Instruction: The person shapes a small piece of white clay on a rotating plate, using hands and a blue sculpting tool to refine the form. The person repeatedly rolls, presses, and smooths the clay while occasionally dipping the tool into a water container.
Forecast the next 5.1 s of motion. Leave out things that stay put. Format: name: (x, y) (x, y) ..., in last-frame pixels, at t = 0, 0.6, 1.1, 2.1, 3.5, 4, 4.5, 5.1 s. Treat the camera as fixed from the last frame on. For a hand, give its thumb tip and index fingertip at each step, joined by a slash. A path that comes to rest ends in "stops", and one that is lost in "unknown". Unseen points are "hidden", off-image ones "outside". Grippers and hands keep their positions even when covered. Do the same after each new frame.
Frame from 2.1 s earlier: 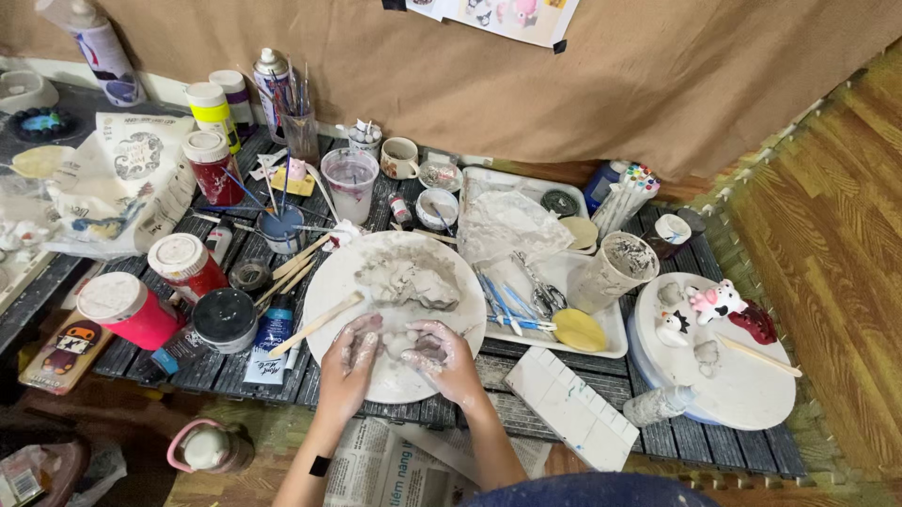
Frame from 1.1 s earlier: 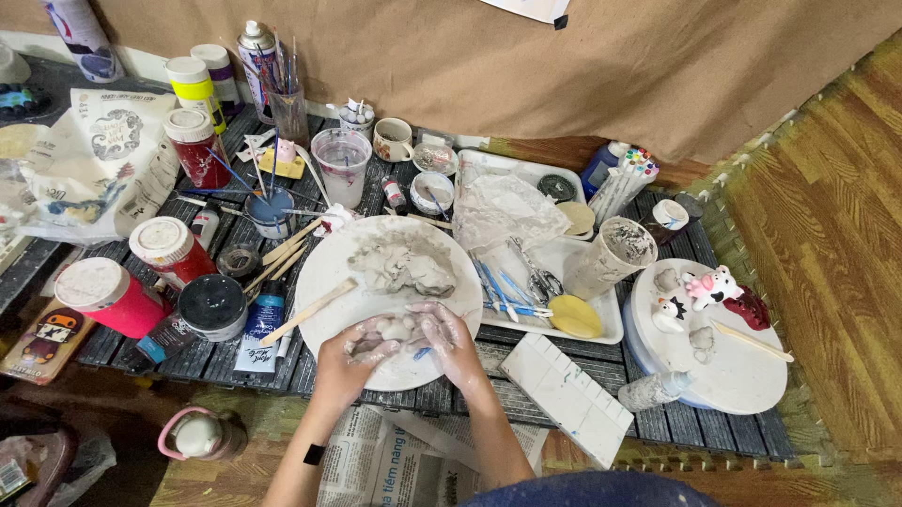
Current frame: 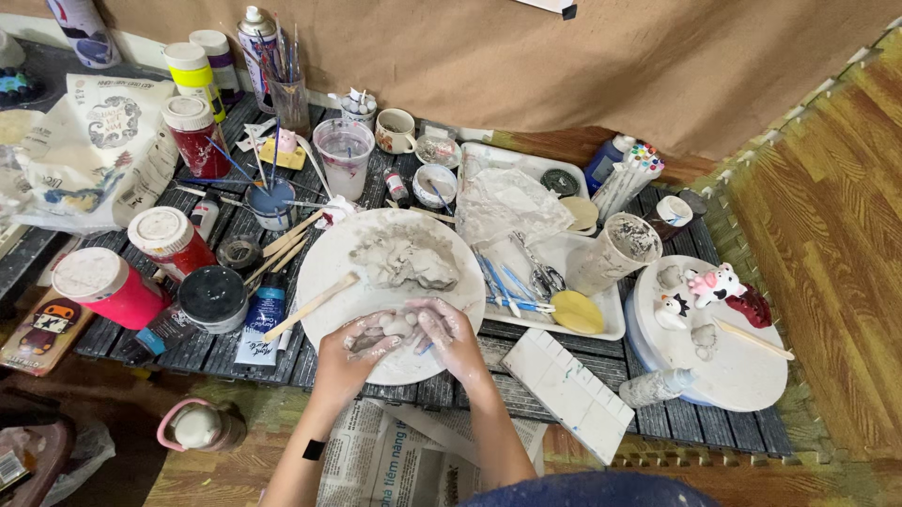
right hand: (419, 317)/(410, 311) (413, 321)/(412, 318) (409, 322)/(407, 318) (408, 321)/(408, 317) (405, 346)/(403, 311) (406, 333)/(403, 306) (406, 335)/(403, 304) (414, 338)/(405, 304)

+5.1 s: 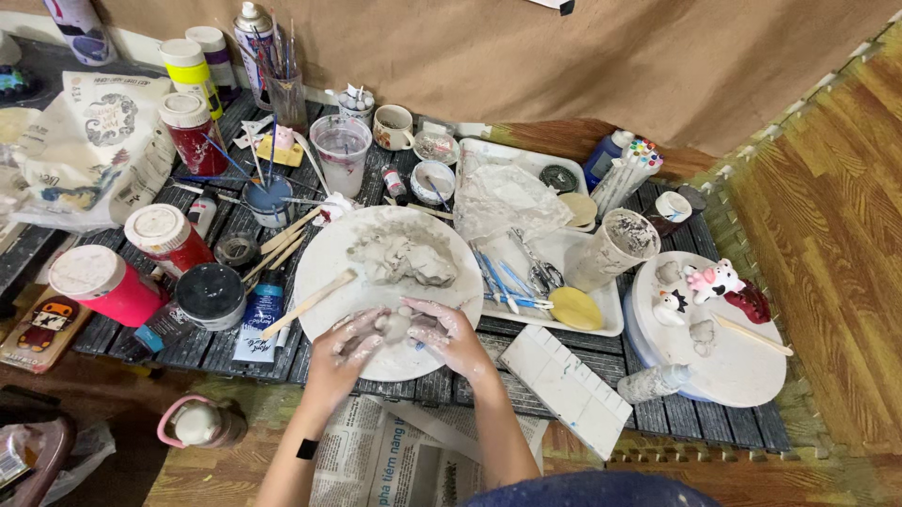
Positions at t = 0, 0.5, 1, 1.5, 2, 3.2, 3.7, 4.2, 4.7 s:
right hand: (412, 335)/(403, 302) (409, 338)/(401, 306) (410, 336)/(402, 307) (409, 337)/(403, 305) (409, 320)/(414, 318) (418, 310)/(408, 303) (406, 317)/(408, 312) (402, 342)/(403, 299) (403, 338)/(408, 299)

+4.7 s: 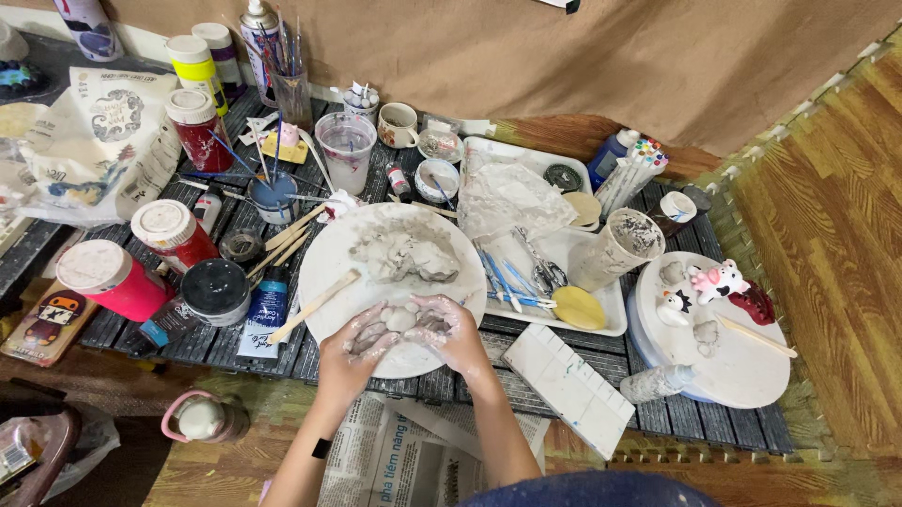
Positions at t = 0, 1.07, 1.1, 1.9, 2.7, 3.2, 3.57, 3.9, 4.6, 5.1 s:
left hand: (393, 338)/(383, 304) (395, 325)/(360, 288) (395, 325)/(360, 287) (386, 325)/(382, 305) (390, 321)/(374, 291) (375, 308)/(380, 290) (392, 316)/(379, 299) (389, 312)/(365, 282) (392, 320)/(367, 289) (379, 315)/(375, 291)

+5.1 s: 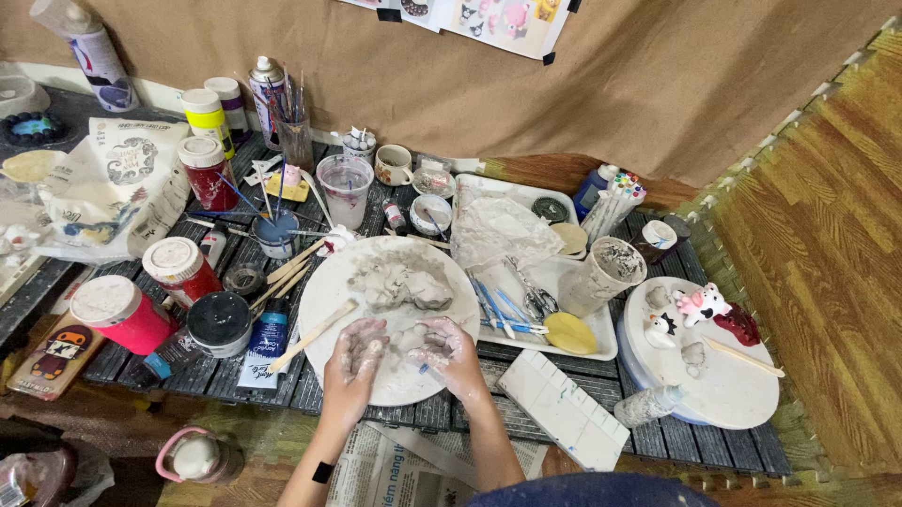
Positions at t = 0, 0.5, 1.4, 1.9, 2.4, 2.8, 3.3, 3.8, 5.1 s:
left hand: (378, 346)/(373, 323) (386, 351)/(390, 337) (394, 366)/(390, 349) (396, 368)/(369, 328) (395, 367)/(367, 327) (403, 376)/(371, 326) (403, 369)/(395, 343) (397, 363)/(391, 341) (390, 361)/(388, 342)

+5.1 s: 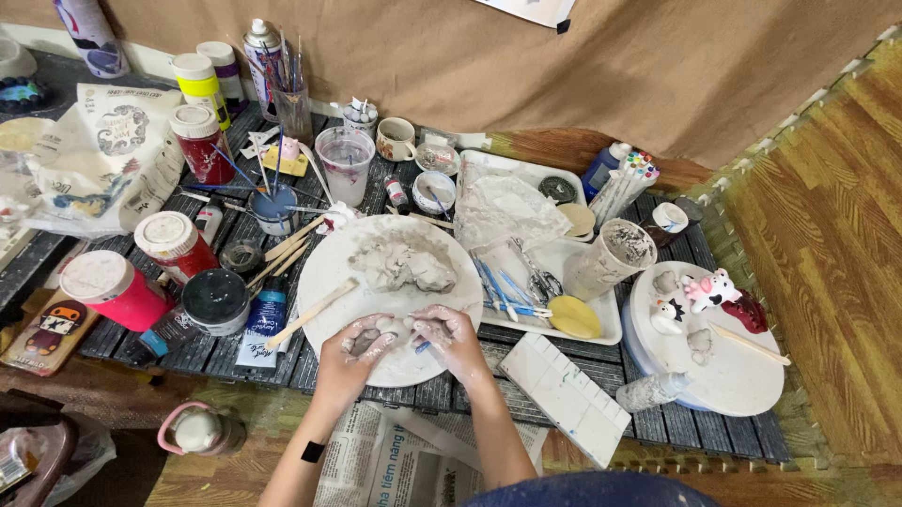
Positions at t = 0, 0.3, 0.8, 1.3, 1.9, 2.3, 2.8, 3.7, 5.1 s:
small white clay piece: (396, 330) (390, 326) (386, 326) (386, 326) (385, 327) (384, 326) (380, 323) (379, 322) (392, 331)
left hand: (390, 341)/(389, 322) (381, 332)/(383, 317) (386, 341)/(385, 308) (391, 343)/(382, 305) (391, 342)/(384, 306) (391, 342)/(384, 305) (386, 338)/(373, 299) (384, 335)/(371, 300) (395, 359)/(381, 315)
right hand: (418, 328)/(414, 320) (420, 326)/(412, 313) (407, 347)/(406, 324) (407, 337)/(408, 324) (405, 335)/(403, 322) (406, 332)/(403, 325) (411, 330)/(405, 319) (406, 338)/(406, 315) (412, 333)/(410, 316)

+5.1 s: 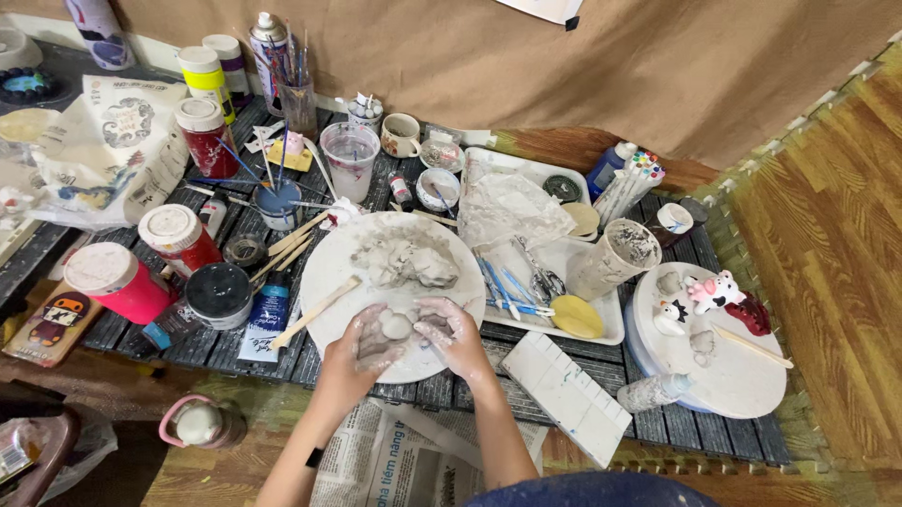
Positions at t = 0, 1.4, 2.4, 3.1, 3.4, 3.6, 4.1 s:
left hand: (399, 354)/(385, 309) (398, 359)/(391, 325) (398, 341)/(386, 313) (395, 353)/(388, 307) (380, 322)/(385, 296) (383, 326)/(392, 304) (400, 334)/(396, 302)
right hand: (416, 328)/(414, 311) (420, 322)/(415, 318) (428, 318)/(411, 312) (404, 344)/(414, 309) stops

